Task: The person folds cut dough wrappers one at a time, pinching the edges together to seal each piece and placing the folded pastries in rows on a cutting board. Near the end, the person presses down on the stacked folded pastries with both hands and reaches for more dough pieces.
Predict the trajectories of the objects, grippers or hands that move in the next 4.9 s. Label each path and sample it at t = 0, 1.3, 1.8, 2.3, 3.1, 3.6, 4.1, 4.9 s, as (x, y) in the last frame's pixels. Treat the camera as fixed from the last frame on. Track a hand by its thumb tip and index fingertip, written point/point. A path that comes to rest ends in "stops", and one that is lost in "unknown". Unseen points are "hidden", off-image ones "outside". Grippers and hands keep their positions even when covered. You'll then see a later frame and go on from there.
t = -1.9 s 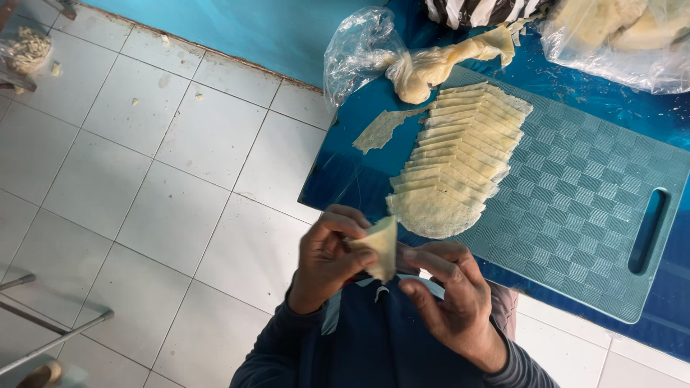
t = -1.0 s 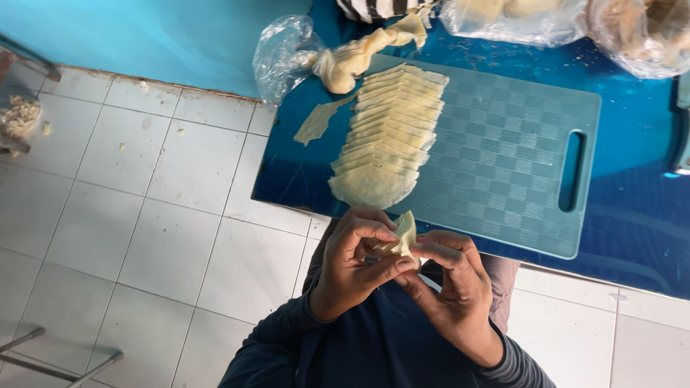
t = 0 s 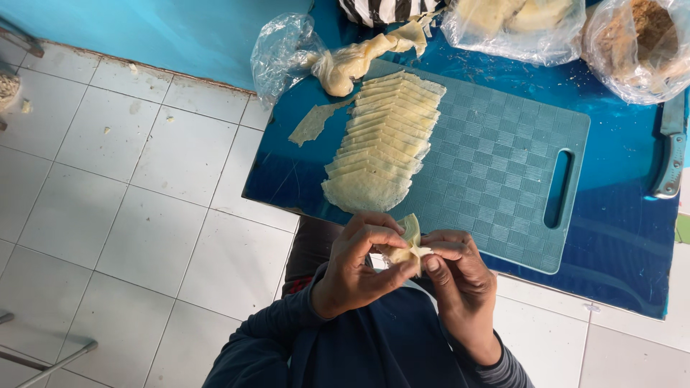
stack of dough wrappers: (404, 246) (374, 249) (369, 249) (422, 233) (416, 259) (406, 281) (400, 264) (406, 265)
thin torn dough wrapper: (423, 252) (501, 185) (595, 130) hidden hidden hidden (425, 262) (430, 246)
left hand: (414, 267)/(400, 241) (361, 243)/(348, 227) (359, 243)/(348, 229) (411, 249)/(416, 237) (390, 261)/(398, 262) (377, 281)/(389, 278) (375, 256)/(382, 254) (392, 253)/(395, 249)
right hand: (427, 259)/(422, 251) (539, 168)/(536, 165) (641, 107)/(636, 104) (418, 262)/(425, 249) (430, 283)/(439, 245) (427, 270)/(430, 253) (424, 272)/(442, 264) (448, 247)/(455, 235)

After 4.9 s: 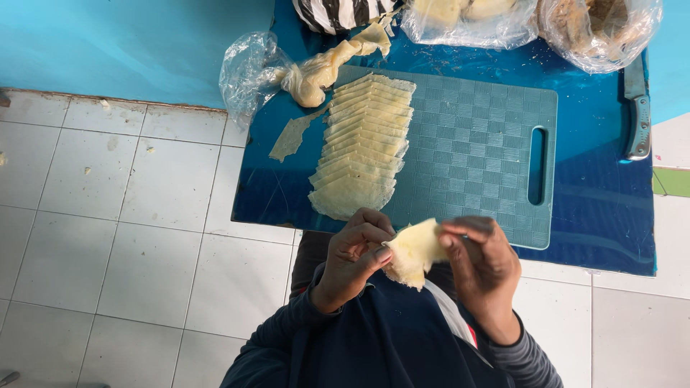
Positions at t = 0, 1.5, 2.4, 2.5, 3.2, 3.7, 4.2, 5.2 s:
stack of dough wrappers: (404, 262) (400, 266) (396, 267) (390, 263) (401, 284) (411, 294) (410, 291) (414, 286)
thin torn dough wrapper: (425, 240) hidden (426, 238) (425, 230) (428, 245) (431, 228) (440, 231) (426, 267)
left hand: (389, 252)/(391, 248) (392, 269)/(388, 259) (392, 260)/(396, 245) (383, 261)/(384, 245) (404, 269)/(408, 258) (407, 292)/(414, 274) (408, 283)/(411, 270) (416, 280)/(419, 269)
right hand: (442, 238)/(447, 225) (414, 284)/(415, 259) (442, 237)/(433, 232) (448, 231)/(441, 223) (447, 225)/(440, 217) (455, 213)/(455, 198) (466, 215)/(467, 202) (436, 270)/(433, 259)

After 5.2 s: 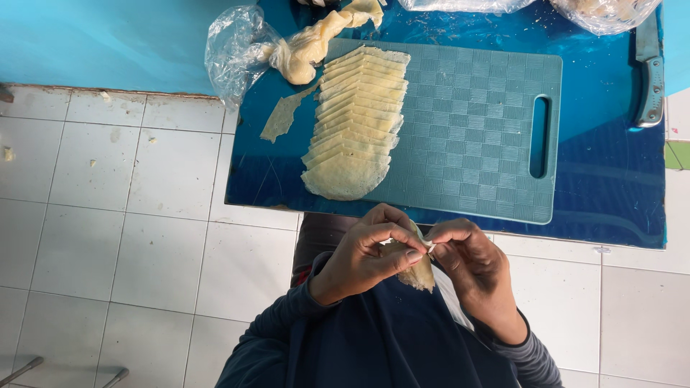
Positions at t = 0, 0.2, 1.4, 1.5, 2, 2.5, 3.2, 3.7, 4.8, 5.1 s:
stack of dough wrappers: (415, 266) (416, 262) (409, 250) (409, 257) (408, 263) (379, 278) (325, 246) (327, 242) (334, 242) (336, 242)
thin torn dough wrapper: (427, 247) (430, 236) (419, 243) (427, 238) (426, 242) (428, 234) (405, 120) (445, 69) stops
left hand: (417, 260)/(420, 249) (415, 258)/(417, 249) (413, 259)/(412, 246) (410, 258)/(409, 248) (403, 269)/(403, 262) (358, 262)/(356, 258) (302, 248)/(299, 244) (304, 242)/(301, 241) (316, 240)/(311, 238) (317, 239)/(313, 238)
right hand: (438, 250)/(434, 239) (441, 240)/(438, 231) (435, 249)/(437, 242) (450, 237)/(445, 237) (424, 260)/(433, 235) (481, 222)/(497, 207) (438, 106)/(434, 102) (484, 74)/(486, 66) (457, 93)/(457, 80) (458, 91)/(452, 85)

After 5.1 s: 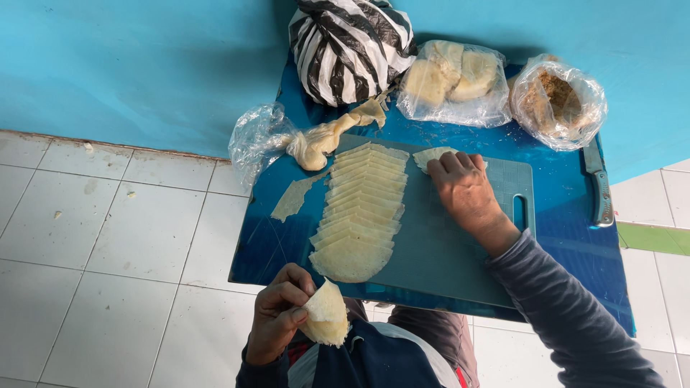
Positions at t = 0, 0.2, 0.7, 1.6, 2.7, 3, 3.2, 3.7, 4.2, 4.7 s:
stack of dough wrappers: (325, 315) (323, 313) (324, 311) (326, 311) (380, 304) (389, 317) (375, 313) (361, 313) (354, 304) (352, 304)
thin torn dough wrapper: (436, 157) (435, 158) (449, 159) (442, 162) (439, 175) stops
thin dough wrapper: hidden hidden hidden hidden hidden (399, 284) (408, 280) (440, 213) (443, 166) (444, 168)
left hand: (306, 311)/(301, 309) (303, 310)/(300, 309) (304, 307)/(301, 306) (306, 305)/(302, 305) (373, 316)/(374, 305) (378, 314)/(387, 301) (358, 311)/(359, 305) (346, 304)/(344, 304) (338, 297)/(336, 296) (336, 298)/(334, 297)
right hand: (440, 175)/(435, 170) (438, 174)/(434, 167) (414, 209)/(428, 169) (450, 191)/(443, 176) (389, 331)/(392, 290) (416, 284)/(408, 278) (429, 275)/(420, 269) (459, 195)/(455, 180) (465, 173)/(461, 159) (456, 182)/(462, 160)

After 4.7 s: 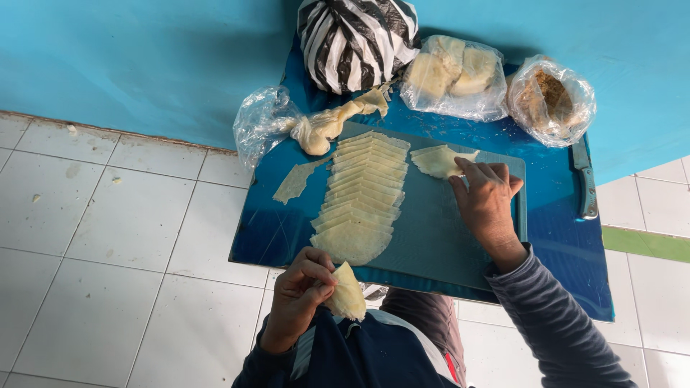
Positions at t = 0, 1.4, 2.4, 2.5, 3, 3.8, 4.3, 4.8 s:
stack of dough wrappers: (345, 293) (388, 289) (385, 319) (380, 324) (376, 265) (368, 275) (357, 273) (354, 279)
thin dough wrapper: hidden hidden hidden hidden hidden (409, 264) (463, 221) (440, 164)
left hand: (330, 286)/(328, 285) (378, 341)/(397, 333) (365, 335)/(367, 311) (366, 346)/(368, 312) (351, 270)/(351, 253) (341, 270)/(348, 263) (317, 261)/(329, 244) (316, 267)/(327, 246)
right hand: (450, 177)/(456, 156) (383, 321)/(390, 269) (401, 340)/(400, 332) (405, 336)/(406, 313) (391, 292)/(403, 265) (424, 261)/(411, 259) (487, 209)/(481, 205) (440, 182)/(437, 171)

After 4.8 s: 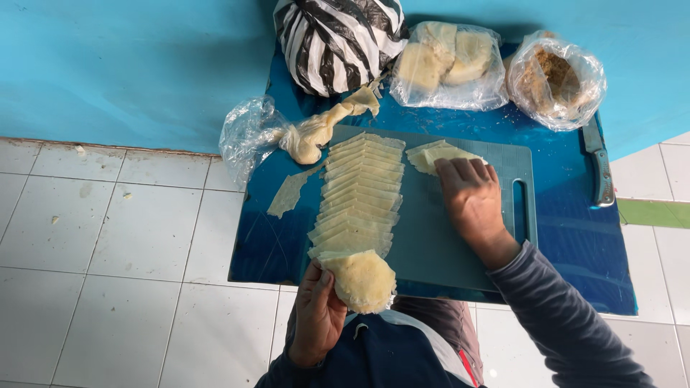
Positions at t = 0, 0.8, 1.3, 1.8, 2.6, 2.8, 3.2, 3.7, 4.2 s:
stack of dough wrappers: (362, 280) (374, 276) (395, 263) (393, 270) (384, 274) (387, 285) (369, 279) stops
thin dough wrapper: hidden hidden hidden hidden (403, 289) (420, 264) (483, 210) (437, 174) (442, 169)
left hand: (323, 272)/(333, 248) (340, 269)/(348, 255) (385, 281)/(382, 261) (392, 291)/(385, 265) (392, 290)/(381, 268) (386, 292)/(377, 268) (347, 276)/(346, 261) (342, 277)/(343, 260) (350, 276)/(351, 259)
right hand: (443, 174)/(439, 163) (435, 191)/(426, 175) (401, 299)/(414, 266) (411, 290)/(413, 276) (401, 313)/(406, 285) (425, 271)/(421, 262) (503, 203)/(494, 195) (449, 180)/(444, 168) (439, 198)/(430, 173)

